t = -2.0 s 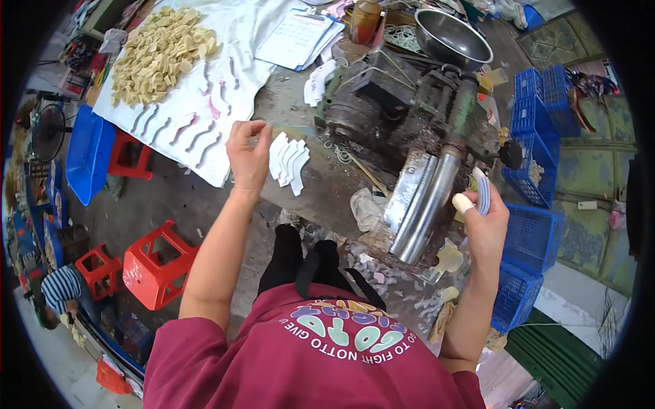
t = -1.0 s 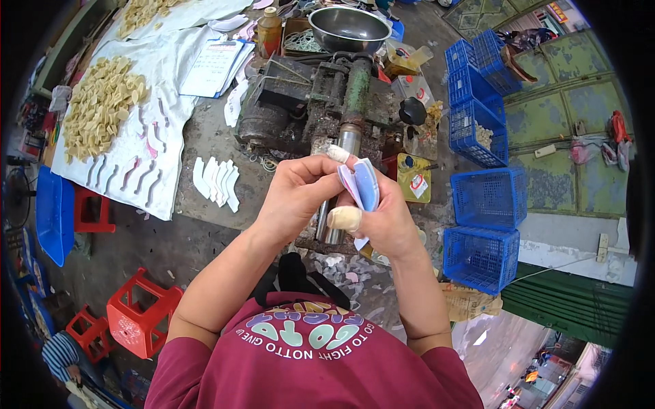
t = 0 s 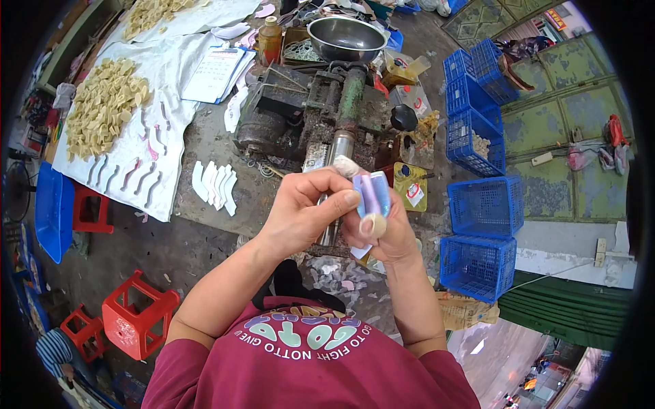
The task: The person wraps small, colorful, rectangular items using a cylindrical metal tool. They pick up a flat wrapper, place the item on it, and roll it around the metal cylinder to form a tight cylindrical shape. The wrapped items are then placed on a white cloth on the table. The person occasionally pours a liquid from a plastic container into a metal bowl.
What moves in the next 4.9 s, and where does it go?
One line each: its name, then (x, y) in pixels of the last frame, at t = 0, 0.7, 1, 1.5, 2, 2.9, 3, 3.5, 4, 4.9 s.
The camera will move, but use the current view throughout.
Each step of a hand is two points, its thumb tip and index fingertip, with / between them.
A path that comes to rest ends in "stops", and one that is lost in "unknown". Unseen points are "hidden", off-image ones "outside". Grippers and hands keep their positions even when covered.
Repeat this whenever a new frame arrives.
bunch of multicolored curved strips: (375, 194) (376, 180) (395, 172) (387, 169) (347, 187) (373, 178) (375, 171) (397, 191) (375, 196) (277, 184)
small stack of curved strips: (152, 188) (152, 188) (152, 188) (152, 188) (152, 188) (152, 188) (152, 188) (152, 188) (152, 182) (252, 199)
shiny blue curved strip: (360, 196) (318, 187) (277, 173) (191, 181) stops
shiny pink curved strip: hidden hidden hidden hidden hidden (359, 199) (322, 193) (232, 179) (240, 190) (240, 190)
left hand: (352, 194)/(352, 199) (314, 192)/(310, 181) (250, 161)/(250, 162) (197, 198)/(196, 182) (339, 193)/(339, 198) (309, 189)/(311, 178) (308, 188)/(307, 180) (232, 190)/(230, 189) (148, 191)/(139, 189) (248, 222)/(245, 207)
right hand: (364, 219)/(353, 173) (360, 192)/(362, 166) (371, 183)/(382, 158) (352, 183)/(371, 150) (309, 217)/(319, 162) (356, 193)/(355, 168) (359, 185)/(360, 159) (389, 169)/(377, 162) (377, 164)/(356, 149) (268, 170)/(259, 168)

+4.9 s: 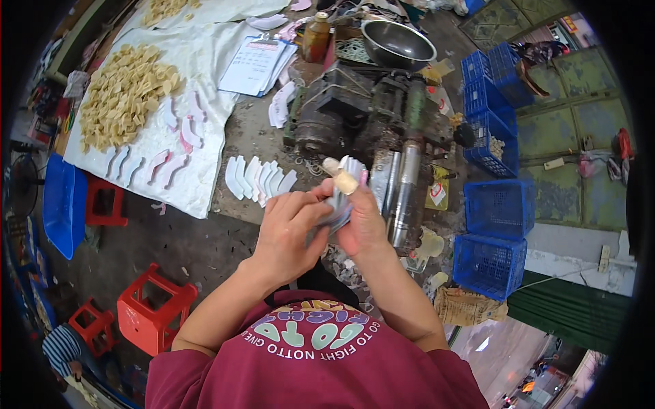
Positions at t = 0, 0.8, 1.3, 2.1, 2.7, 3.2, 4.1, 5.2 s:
bunch of multicolored curved strips: (354, 189) (459, 193) (437, 187) (445, 200) (432, 206) (440, 211) (435, 187) (425, 203)
yellow-green curved strip: hidden (404, 191) (414, 200) (282, 179) hidden hidden hidden hidden
left hand: (321, 225)/(323, 211) (391, 185)/(389, 187) (376, 192)/(374, 182) (282, 199)/(282, 194) (418, 206)/(418, 208) (433, 209)/(425, 210) (375, 195)/(375, 183) (387, 211)/(384, 210)
right hand: (347, 176)/(331, 171) (454, 180)/(449, 162) (425, 197)/(427, 175) (457, 184)/(432, 171) (412, 225)/(410, 175) (411, 237)/(416, 176) (420, 198)/(422, 177) (404, 219)/(405, 174)

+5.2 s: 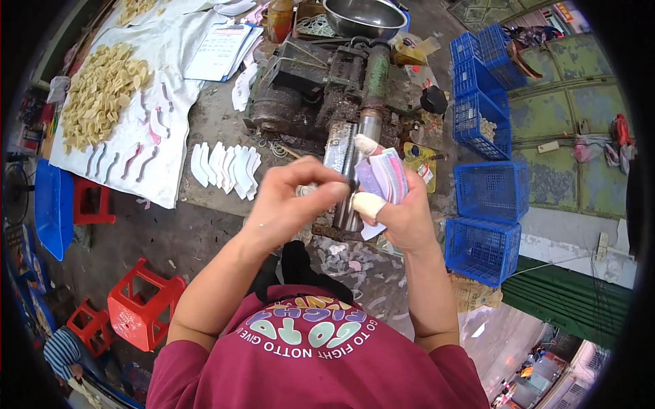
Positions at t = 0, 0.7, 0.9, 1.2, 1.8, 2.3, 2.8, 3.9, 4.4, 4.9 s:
bunch of multicolored curved strips: (385, 179) (422, 165) (394, 159) (417, 154) (393, 165) (460, 179) (393, 163) (383, 168) (417, 175) (425, 163)
iridescent purple curved strip: (368, 179) (393, 175) (341, 167) (288, 151) hidden hidden hidden hidden hidden hidden
left hand: (340, 190)/(338, 189) (341, 172)/(340, 155) (331, 171)/(329, 160) (261, 145)/(259, 146) (316, 175)/(313, 166) (367, 175)/(365, 180) (333, 173)/(332, 162) (374, 169)/(370, 171) (393, 174)/(388, 176) (351, 166)/(350, 152)
right hand: (357, 199)/(361, 146) (400, 174)/(405, 148) (376, 170)/(380, 143) (398, 158)/(401, 136) (361, 181)/(374, 135) (450, 165)/(449, 143) (378, 178)/(379, 151) (345, 190)/(363, 136) (392, 198)/(388, 145) (404, 174)/(406, 147)

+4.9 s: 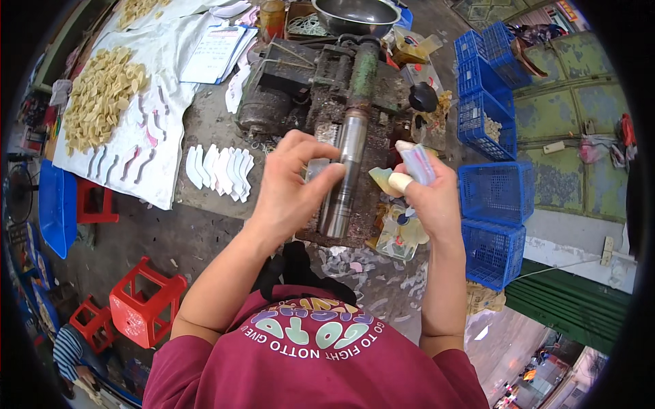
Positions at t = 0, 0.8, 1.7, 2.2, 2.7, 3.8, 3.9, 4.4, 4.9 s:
bunch of multicolored curved strips: (418, 166) (391, 168) (445, 183) (391, 158) (394, 169) (411, 171) (387, 164) (411, 172) (363, 167)
yellow-green curved strip: (383, 180) (197, 163) hidden hidden hidden hidden hidden hidden hidden
yellow-green curved strip: hidden hidden (373, 177) (330, 172) (200, 160) hidden hidden hidden hidden
shiny blue curved strip: hidden hidden hidden hidden hidden (381, 187) (369, 190) (207, 143) hidden
left hand: (336, 170)/(335, 155) (216, 188)/(216, 182) (367, 191)/(363, 189) (318, 172)/(316, 163) (207, 175)/(205, 174) (335, 178)/(334, 164) (320, 175)/(319, 162) (190, 149)/(188, 147) (274, 167)/(277, 170)
right hand: (394, 177)/(398, 149) (372, 173)/(373, 137) (429, 175)/(430, 143) (373, 168)/(378, 139) (393, 153)/(380, 144) (390, 182)/(394, 150) (373, 176)/(374, 146) (415, 147)/(395, 139) (331, 191)/(337, 133)

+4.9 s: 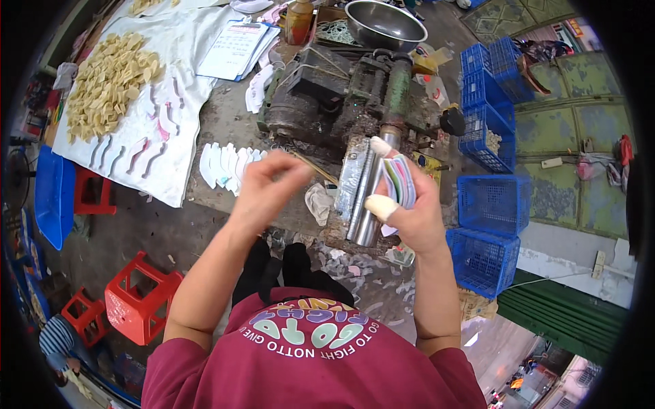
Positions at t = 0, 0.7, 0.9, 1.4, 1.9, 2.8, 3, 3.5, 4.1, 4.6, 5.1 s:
bunch of multicolored curved strips: (399, 183) (414, 204) (441, 197) (443, 184) (448, 190) (352, 200) (290, 186) (294, 178) (368, 195) (444, 197) (441, 208)
small stack of curved strips: (154, 160) (154, 160) (154, 160) (154, 160) (154, 160) (156, 152) (157, 155) (273, 166) hidden hidden hidden
shiny pink curved strip: hidden (405, 197) (406, 204) (410, 195) (308, 166) (225, 164) (225, 164) (225, 164) hidden hidden hidden
left hand: (305, 174)/(307, 177) (399, 208)/(401, 211) (388, 193)/(390, 193) (361, 189)/(362, 177) (282, 152)/(279, 154) (153, 161)/(147, 157) (152, 164)/(149, 161) (267, 199)/(270, 178) (343, 200)/(344, 205) (384, 198)/(386, 204) (348, 190)/(350, 177)
right hand: (369, 204)/(375, 148) (399, 235)/(378, 178) (430, 186)/(421, 164) (421, 192)/(425, 162) (444, 166)/(435, 156) (356, 169)/(344, 159) (290, 156)/(277, 155) (288, 156)/(270, 154) (342, 231)/(338, 175) (448, 190)/(429, 160) (430, 224)/(416, 197)

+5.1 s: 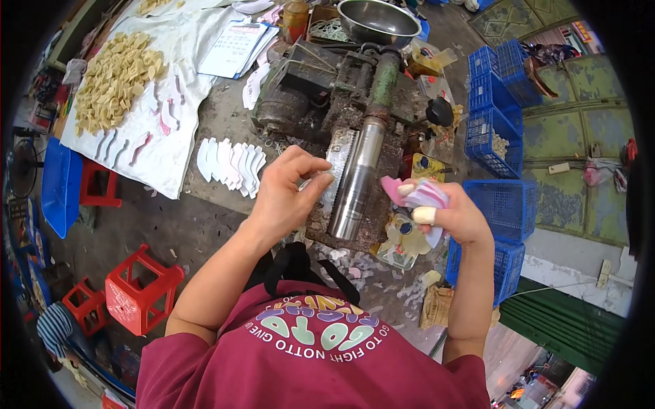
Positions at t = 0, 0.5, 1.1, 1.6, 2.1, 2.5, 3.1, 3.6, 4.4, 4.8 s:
bunch of multicolored curved strips: (428, 201) (431, 186) (403, 180) (380, 185) (427, 204) (425, 185) (388, 174) (448, 180) (418, 190) (406, 190)
shiny pink curved strip: (392, 188) (313, 164) hidden hidden hidden hidden hidden hidden hidden hidden
iridescent purple curved strip: hidden hidden hidden (352, 177) (389, 191) (322, 179) hidden hidden hidden hidden
shiny pink curved strip: hidden hidden hidden hidden hidden hidden (366, 168) (343, 171) (334, 181) (205, 154)
left hand: (330, 182)/(331, 168) (286, 148)/(285, 148) (232, 179)/(233, 171) (339, 181)/(341, 187) (331, 174)/(329, 161) (304, 158)/(303, 159) (238, 168)/(235, 158) (320, 163)/(323, 169) (316, 170)/(313, 168) (205, 164)/(203, 162)
right hand: (415, 218)/(402, 190) (422, 192)/(410, 164) (400, 190)/(385, 156) (365, 202)/(366, 152) (417, 220)/(401, 189) (415, 188)/(402, 162) (372, 194)/(369, 154) (434, 178)/(428, 145) (408, 195)/(393, 171) (420, 182)/(389, 159)

